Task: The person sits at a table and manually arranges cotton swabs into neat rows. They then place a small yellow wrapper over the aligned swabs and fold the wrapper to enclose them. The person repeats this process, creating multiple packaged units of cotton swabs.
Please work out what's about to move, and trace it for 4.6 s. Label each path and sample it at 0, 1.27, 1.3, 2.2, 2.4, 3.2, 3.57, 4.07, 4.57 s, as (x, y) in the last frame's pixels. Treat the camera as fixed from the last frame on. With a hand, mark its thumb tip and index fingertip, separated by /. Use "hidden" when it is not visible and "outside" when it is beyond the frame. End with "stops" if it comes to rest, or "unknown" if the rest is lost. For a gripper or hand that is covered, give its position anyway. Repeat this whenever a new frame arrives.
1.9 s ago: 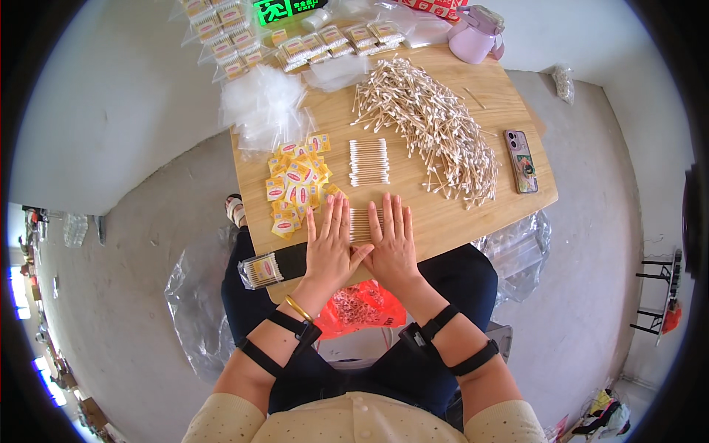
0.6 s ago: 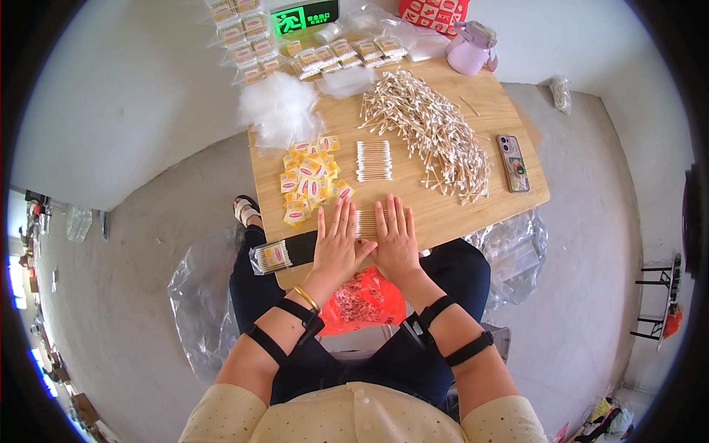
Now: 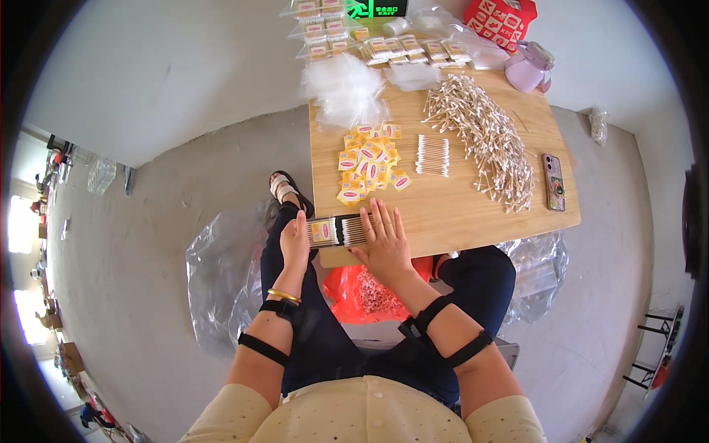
left hand: (302, 213)/(309, 228) (303, 212)/(305, 234) (304, 212)/(305, 234) (324, 195)/(318, 186) (409, 194)/(403, 174) (427, 202)/(425, 169) (429, 203)/(424, 171) (426, 203)/(424, 173) (424, 205)/(421, 181)

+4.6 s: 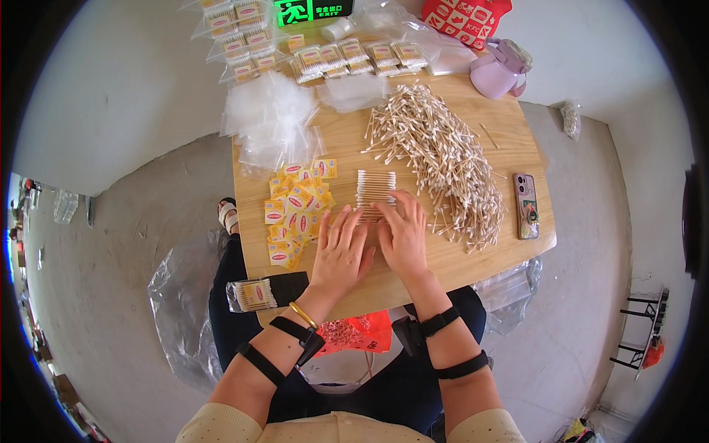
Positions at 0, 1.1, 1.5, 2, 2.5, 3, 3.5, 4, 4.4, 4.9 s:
row of cotton swabs: (376, 200) (371, 206) (372, 217) (370, 223) (373, 230) stops
single cotton swab: hidden hidden hidden hidden hidden (351, 266) (340, 331) hidden hidden hidden
left hand: (370, 250)/(365, 224) (369, 251)/(369, 230) (370, 251)/(369, 227) (369, 252)/(367, 230) (365, 251)/(363, 234) (352, 269)/(347, 270) (331, 334)/(330, 329) (321, 341)/(315, 322) (326, 336)/(327, 322) (337, 329)/(337, 318)
right hand: (384, 222)/(377, 204) (388, 203)/(379, 194) (390, 213)/(379, 206) (376, 214)/(378, 214) (377, 213)/(379, 213) (359, 281)/(360, 276) (350, 334)/(351, 333) (352, 330)/(360, 325) (389, 201)/(385, 194) (389, 196)/(382, 191)

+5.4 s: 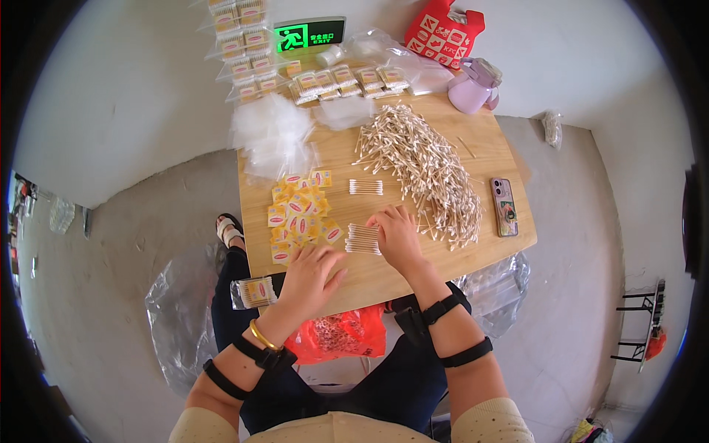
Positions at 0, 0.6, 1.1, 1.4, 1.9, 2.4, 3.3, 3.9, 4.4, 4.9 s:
row of cotton swabs: (363, 238) (365, 246) (356, 245) (355, 246) (354, 246) (292, 285) (282, 287) hidden hidden hidden
left hand: (344, 276)/(341, 253) (366, 268)/(353, 225) (363, 270)/(339, 226) (364, 269)/(340, 225) (348, 263)/(327, 223) (236, 270)/(244, 277) (229, 264)/(250, 283) (242, 270)/(251, 285) (226, 268)/(239, 274) (332, 262)/(329, 261)
right hand: (381, 228)/(372, 224) (374, 259)/(378, 228) (348, 270)/(370, 230) (346, 269)/(368, 231) (344, 267)/(367, 228) (290, 309)/(301, 264) (289, 305)/(306, 261) (267, 316)/(281, 269) (283, 298)/(287, 271) (382, 191)/(375, 176)

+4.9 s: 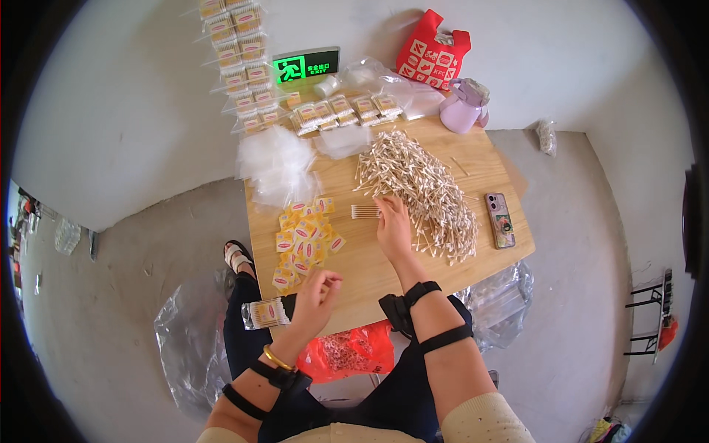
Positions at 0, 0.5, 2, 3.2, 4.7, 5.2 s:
row of cotton swabs: (367, 212) (367, 241) (371, 267) (369, 272) (363, 267) (365, 267)
left hand: (339, 282)/(336, 281) (369, 262)/(359, 233) (377, 274)/(362, 237) (375, 282)/(366, 242) (361, 282)/(343, 244) (365, 283)/(349, 247)
right hand: (383, 214)/(375, 200) (377, 255)/(366, 236) (387, 256)/(390, 233) (408, 262)/(410, 255) (386, 247)/(381, 232) (386, 243)/(379, 231)

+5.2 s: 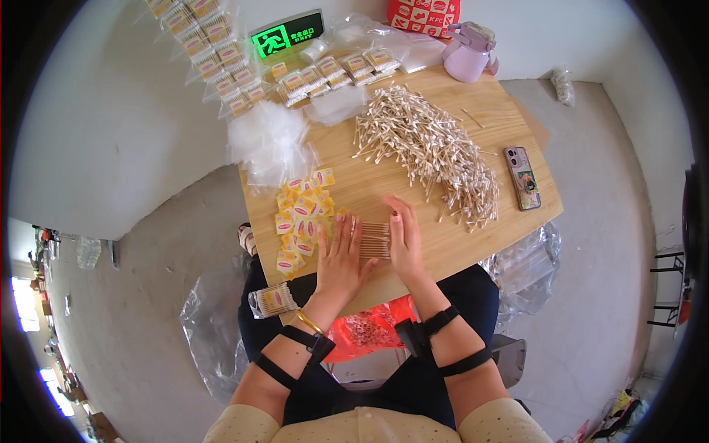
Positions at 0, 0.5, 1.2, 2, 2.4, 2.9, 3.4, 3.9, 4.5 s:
left hand: (377, 258)/(356, 220) (391, 257)/(375, 217) (358, 273)/(349, 245) (362, 273)/(364, 247) stops
right hand: (395, 213)/(386, 200) (406, 237)/(400, 227) (388, 281)/(377, 261) (392, 276)/(376, 254) (388, 266)/(372, 244) (389, 260)/(374, 239) (387, 250)/(373, 233) (385, 242)/(374, 228) (390, 230)/(380, 222)

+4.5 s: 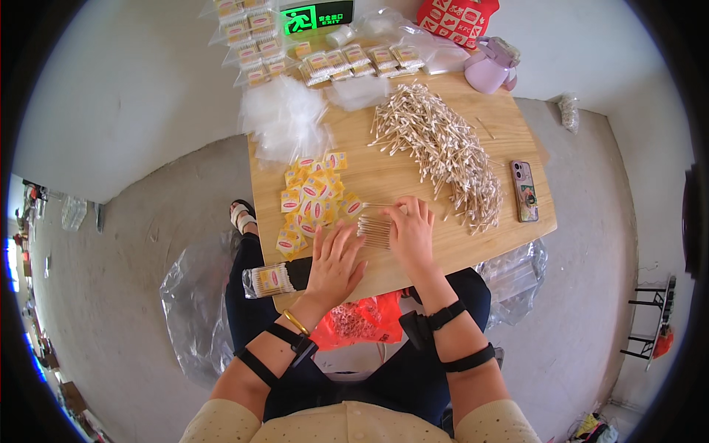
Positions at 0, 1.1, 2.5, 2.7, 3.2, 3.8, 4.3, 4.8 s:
clear swab packet with yellow label: (267, 280) (267, 280) (278, 272) stops
row of cotton swabs: (374, 231) (368, 237) (307, 269) (305, 270) (295, 273) (297, 273) hidden hidden
left hand: (364, 262)/(362, 235) (380, 262)/(357, 216) (252, 250)/(267, 264) (256, 249)/(273, 258) (250, 250)/(263, 270) (252, 256)/(256, 268) (241, 259)/(260, 267) (271, 269)/(271, 267)
right hand: (393, 222)/(385, 213) (362, 262)/(382, 220) (314, 282)/(313, 247) (312, 283)/(308, 250) (290, 294)/(295, 253) (291, 296)/(301, 249) (289, 289)/(298, 249) (293, 288)/(298, 252)

